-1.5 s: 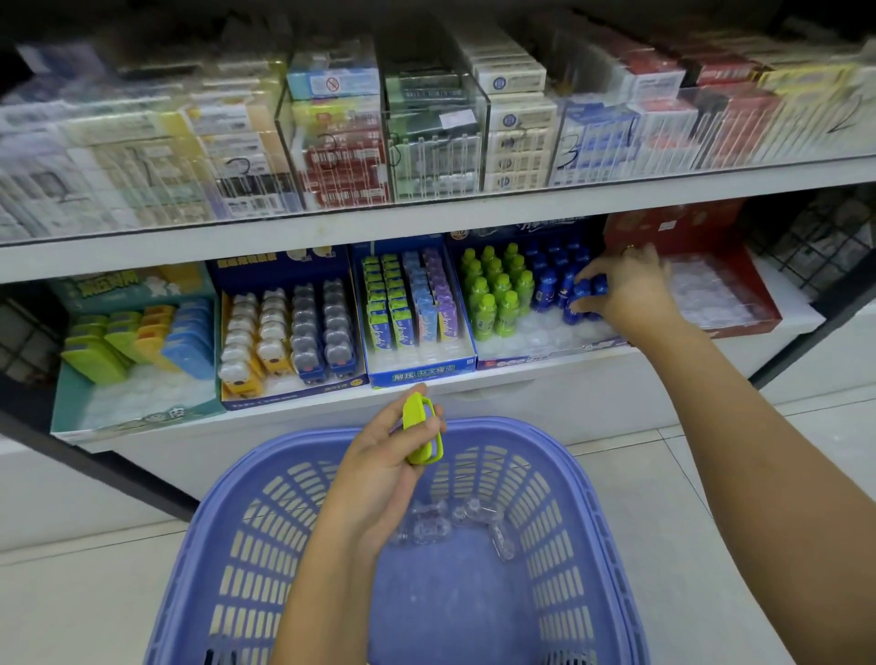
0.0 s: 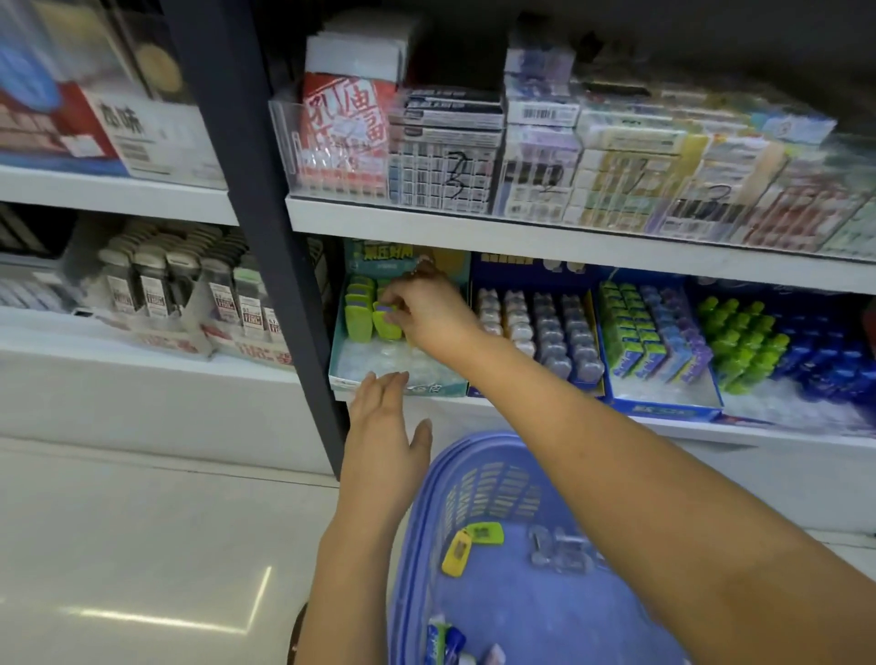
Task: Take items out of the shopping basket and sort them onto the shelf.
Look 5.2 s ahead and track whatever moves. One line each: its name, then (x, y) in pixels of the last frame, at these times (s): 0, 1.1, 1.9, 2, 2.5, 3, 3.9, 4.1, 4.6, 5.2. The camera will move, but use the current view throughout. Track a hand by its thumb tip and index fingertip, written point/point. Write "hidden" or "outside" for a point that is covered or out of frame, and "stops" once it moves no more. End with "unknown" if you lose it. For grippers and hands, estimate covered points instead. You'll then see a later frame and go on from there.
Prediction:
blue bottle-shaped eraser: hidden outside (499, 657) (502, 652) (513, 626) (545, 538) (698, 494) (749, 476) (838, 369) (806, 371)
blue bottle-shaped eraser: hidden (457, 664) outside outside (493, 637) (529, 563) (621, 561) (662, 557) (677, 531) (688, 531)
pink and blue wrapped eraser: hidden outside hidden hidden hidden hidden (664, 499) (725, 510) (733, 490) (748, 493)
yellow and purple wrapped eraser: hidden outside hidden hidden hidden (552, 588) (657, 540) (694, 537) (708, 516) (725, 522)
green and blue wrapped eraser: hidden hidden hidden hidden hidden (522, 598) (648, 573) (684, 571) (699, 547) (713, 550)
left hand: (422, 411)/(404, 362) (483, 620)/(465, 592) (453, 625)/(444, 628) (454, 615)/(444, 618) (474, 615)/(476, 630) (515, 494)/(553, 542) (661, 498)/(681, 505) (708, 499)/(719, 502) (712, 482)/(713, 485) (731, 492)/(730, 481)
right hand: (388, 312)/(385, 298) outside/(494, 620) outside outside outside (539, 552)/(532, 527) (654, 486)/(640, 504) (722, 441)/(685, 460) (822, 368)/(829, 346) (788, 374)/(807, 350)

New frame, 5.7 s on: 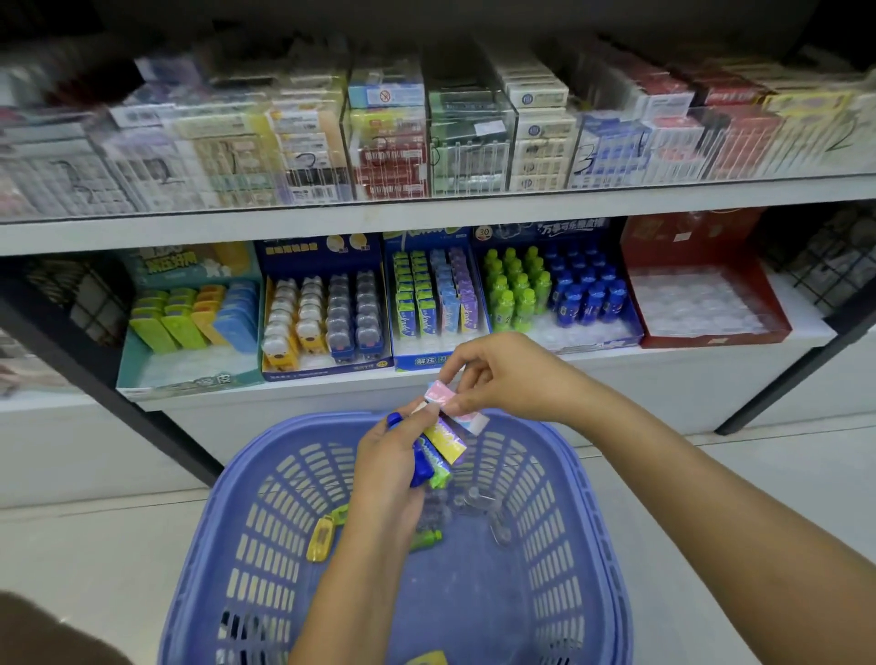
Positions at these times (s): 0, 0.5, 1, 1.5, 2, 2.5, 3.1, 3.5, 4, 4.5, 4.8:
blue bottle-shaped eraser: (415, 459) (382, 457) (372, 450) (371, 451) (366, 455) (377, 462) (374, 453) (377, 437) (419, 385) (616, 304) (623, 310)
pink and blue wrapped eraser: (456, 407) (470, 319) (447, 315) stops
yellow and purple wrapped eraser: (445, 440) (405, 428) (389, 421) (395, 420) (389, 416) (437, 315) (471, 319) stops
green and blue wrapped eraser: (435, 465) (408, 458) (398, 447) (400, 450) (392, 446) (403, 470) (400, 464) (408, 454) (411, 441) (437, 428) (449, 419)
left hand: (439, 407)/(446, 396) (393, 403)/(398, 398) (384, 409)/(379, 392) (388, 402)/(386, 390) (376, 399)/(379, 396) (377, 400)/(395, 413) (368, 394)/(375, 414) (351, 395)/(370, 410) (384, 397)/(405, 386) (431, 414)/(438, 401) (441, 402)/(458, 395)
right hand: (443, 414)/(441, 390) (469, 315)/(457, 313) (450, 312)/(446, 298) (452, 313)/(447, 301) (438, 342)/(418, 317) (436, 321)/(446, 301) (475, 314)/(474, 304) (415, 345)/(428, 333) (405, 385)/(397, 356) (622, 288)/(627, 285) (634, 292)/(640, 294)

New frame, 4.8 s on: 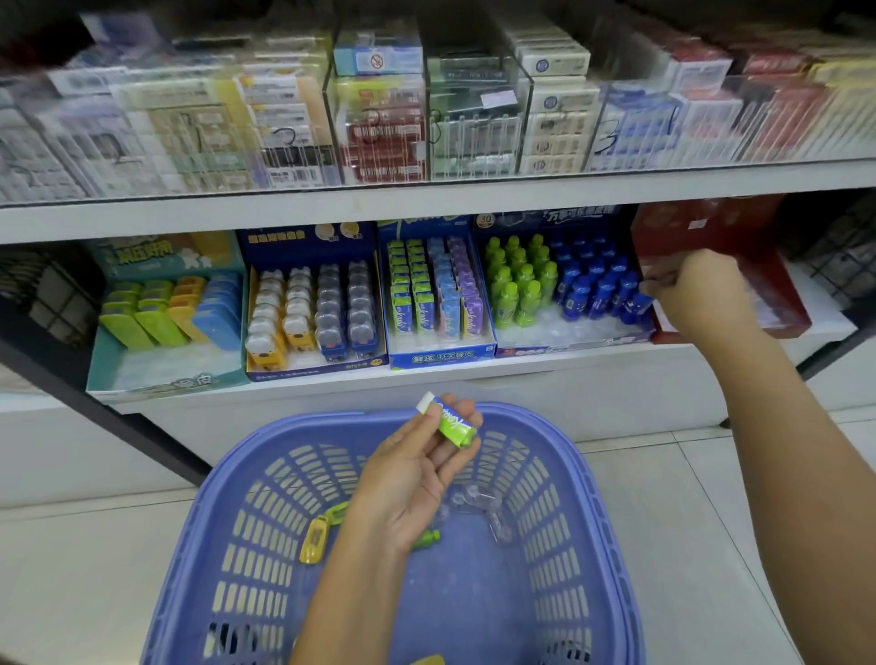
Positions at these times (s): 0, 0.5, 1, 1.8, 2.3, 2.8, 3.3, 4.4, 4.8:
green and blue wrapped eraser: (449, 421) (462, 417) (448, 407) (437, 305) (429, 320) stops
green bottle-shaped eraser: (426, 539) (426, 539) (426, 539) (426, 539) (426, 539) (426, 539) (414, 576) (430, 647) (400, 534)
pink and blue wrapped eraser: outside outside outside outside outside outside outside (379, 640) (345, 570)
orange-yellow oblong eraser case: (428, 661) (428, 661) (428, 661) (428, 661) (428, 661) (428, 661) (428, 661) (371, 629) (353, 534)
green oblong eraser case: (337, 513) (337, 513) (337, 513) hidden hidden hidden (356, 506) (334, 575) (330, 542)
left hand: (441, 407)/(460, 399) (467, 416)/(482, 407) (461, 419)/(467, 406) (435, 397)/(419, 336) (430, 395)/(423, 335) (354, 494)/(356, 458) (339, 524)/(347, 497) (351, 580)/(340, 577) (375, 555)/(375, 548)
right hand: (648, 285)/(654, 288) (637, 295)/(641, 290) (448, 398)/(461, 402) (441, 295)/(433, 274) (425, 314)/(422, 296) (404, 496)/(402, 474) (424, 560)/(415, 551) (405, 632)/(394, 617) (360, 556)/(355, 510)

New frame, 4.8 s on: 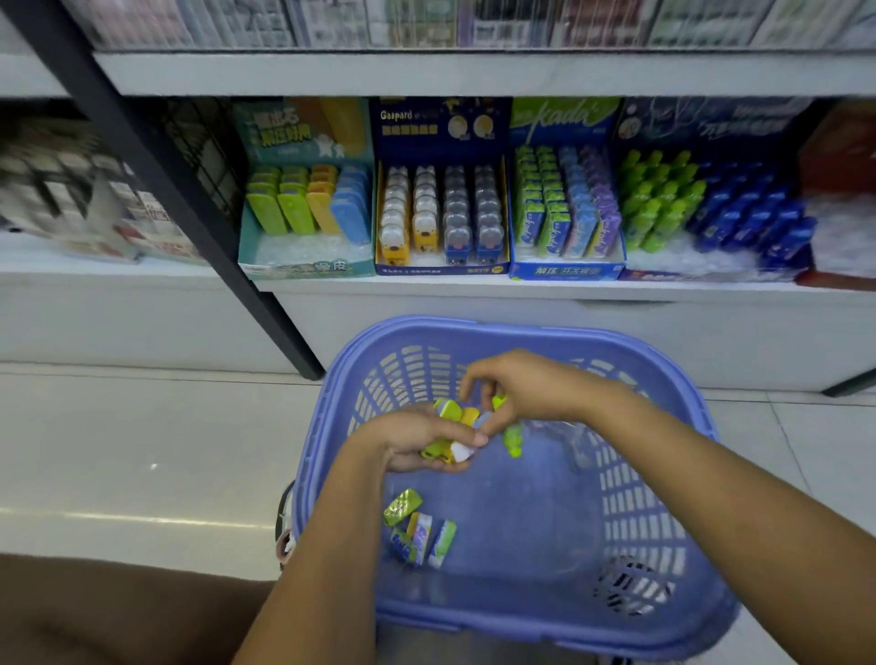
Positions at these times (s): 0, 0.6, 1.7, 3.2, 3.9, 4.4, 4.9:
green bottle-shaped eraser: (509, 428) (538, 263) (688, 226) (699, 222) stops
pink and blue wrapped eraser: (464, 447) (462, 322) (560, 322) (587, 231) (588, 240) stops
orange-yellow oblong eraser case: (465, 421) (441, 319) (537, 306) (476, 312) (495, 313) (426, 293) (330, 282)
green oblong eraser case: (443, 425) (431, 351) (524, 336) (456, 327) (467, 328) (395, 312) (282, 296)
left hand: (483, 443)/(484, 436) (475, 318)/(475, 319) (573, 318)/(567, 314) (433, 282)/(490, 301) (459, 281)/(489, 298) (432, 294)/(433, 274) (314, 276)/(324, 273)
right hand: (472, 440)/(465, 402) (542, 252)/(506, 255) (681, 228)/(689, 198) (605, 222)/(597, 206) (598, 234)/(590, 218) (421, 296)/(428, 288) (342, 286)/(306, 265)

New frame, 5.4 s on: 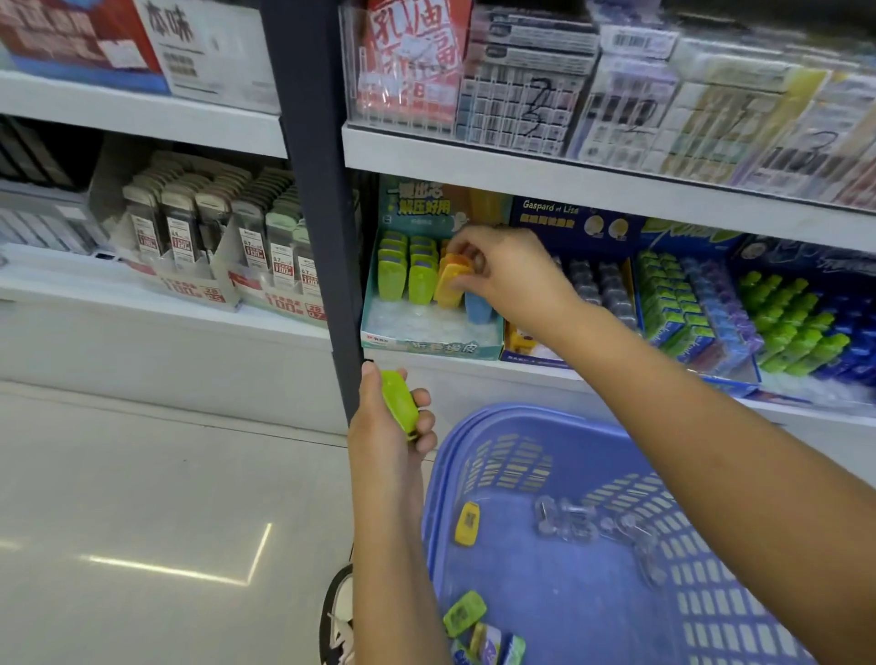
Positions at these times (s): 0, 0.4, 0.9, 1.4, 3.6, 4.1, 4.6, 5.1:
green oblong eraser case: (398, 402) (409, 397) (396, 388) (397, 320) (423, 297) stops
orange-yellow oblong eraser case: (467, 524) (467, 524) (467, 524) (467, 524) (473, 510) (513, 518) (562, 526) (606, 498)
orange-yellow oblong eraser case: (478, 640) (478, 640) (478, 640) (478, 640) (494, 633) (563, 566) (606, 528) (654, 494)
green oblong eraser case: (464, 613) (464, 613) (464, 613) (464, 613) hidden (480, 535) (529, 536) (569, 480)
yellow and purple wrapped eraser: (490, 646) (490, 646) (490, 646) (490, 646) hidden (565, 599) (631, 564) (691, 471)
green and blue wrapped eraser: (513, 651) (513, 651) (513, 651) (513, 651) hidden hidden hidden (645, 470)
left hand: (371, 361)/(408, 369) (380, 356)/(430, 362) (376, 363)/(405, 364) (378, 306)/(404, 319) (497, 533)/(480, 524) (471, 526)/(458, 501) (558, 517)/(565, 513) (624, 467)/(631, 464)
right hand: (450, 281)/(450, 251) (448, 294)/(446, 270) (450, 283)/(448, 261) (399, 330)/(391, 301) (490, 627)/(492, 590) (551, 579)/(556, 557) (586, 505)/(597, 536) (625, 486)/(614, 421)

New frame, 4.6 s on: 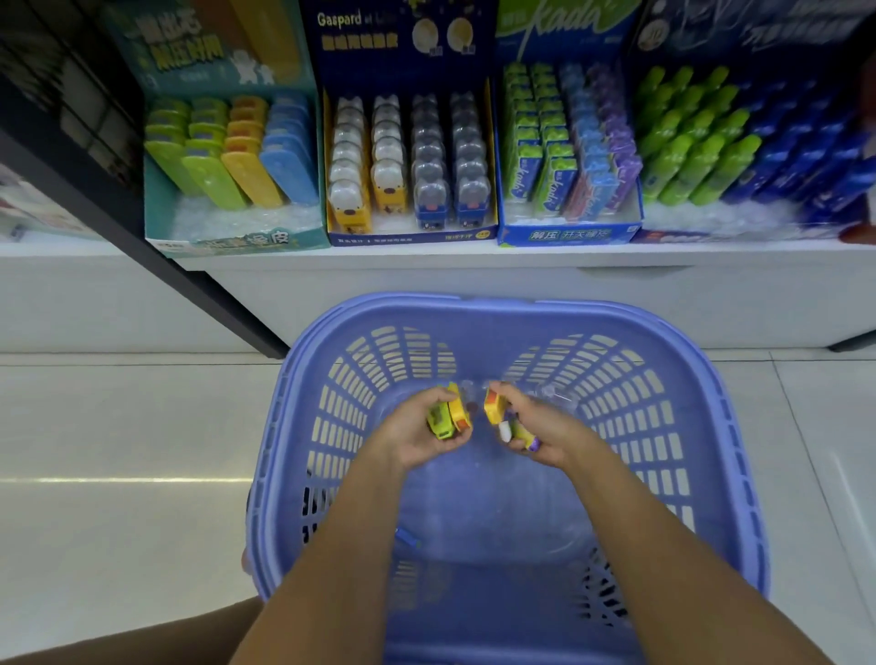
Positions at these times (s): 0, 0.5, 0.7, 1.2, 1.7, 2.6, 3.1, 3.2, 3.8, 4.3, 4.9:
orange-yellow oblong eraser case: (457, 409) (441, 387) (416, 403) (453, 361) (501, 311) (523, 301) (515, 302) (515, 302) (513, 300) (439, 323) (138, 303)
orange-yellow oblong eraser case: (494, 404) (458, 393) (425, 445) (480, 399) (577, 322) (604, 296) (588, 296) (586, 297) (588, 294) (480, 335) (137, 179)
green oblong eraser case: (439, 420) (417, 380) (383, 393) (406, 359) (462, 316) (488, 300) (479, 300) (479, 301) (477, 299) (394, 323) (79, 325)
yellow and purple wrapped eraser: (523, 435) (510, 349) (502, 340) (660, 323) (695, 283) (662, 170) (638, 179) (637, 183) (629, 194) stops
green and blue wrapped eraser: hidden (485, 390) (442, 606) (530, 537) hidden hidden hidden hidden hidden hidden outside
left hand: (459, 399)/(464, 395) (452, 347)/(480, 341) (451, 365)/(487, 322) (485, 313)/(503, 299) (522, 277)/(520, 259) (553, 276)/(531, 262) (545, 276)/(524, 260) (544, 276)/(523, 261) (539, 276)/(520, 252) (466, 278)/(477, 271) (167, 273)/(193, 264)
right hand: (488, 384)/(494, 413) (440, 369)/(456, 296) (425, 387)/(440, 293) (621, 287)/(582, 250) (680, 248)/(614, 243) (658, 169)/(663, 140) (638, 169)/(633, 147) (640, 174)/(634, 150) (629, 179)/(639, 166) (462, 335)/(425, 253) (258, 183)/(245, 145)

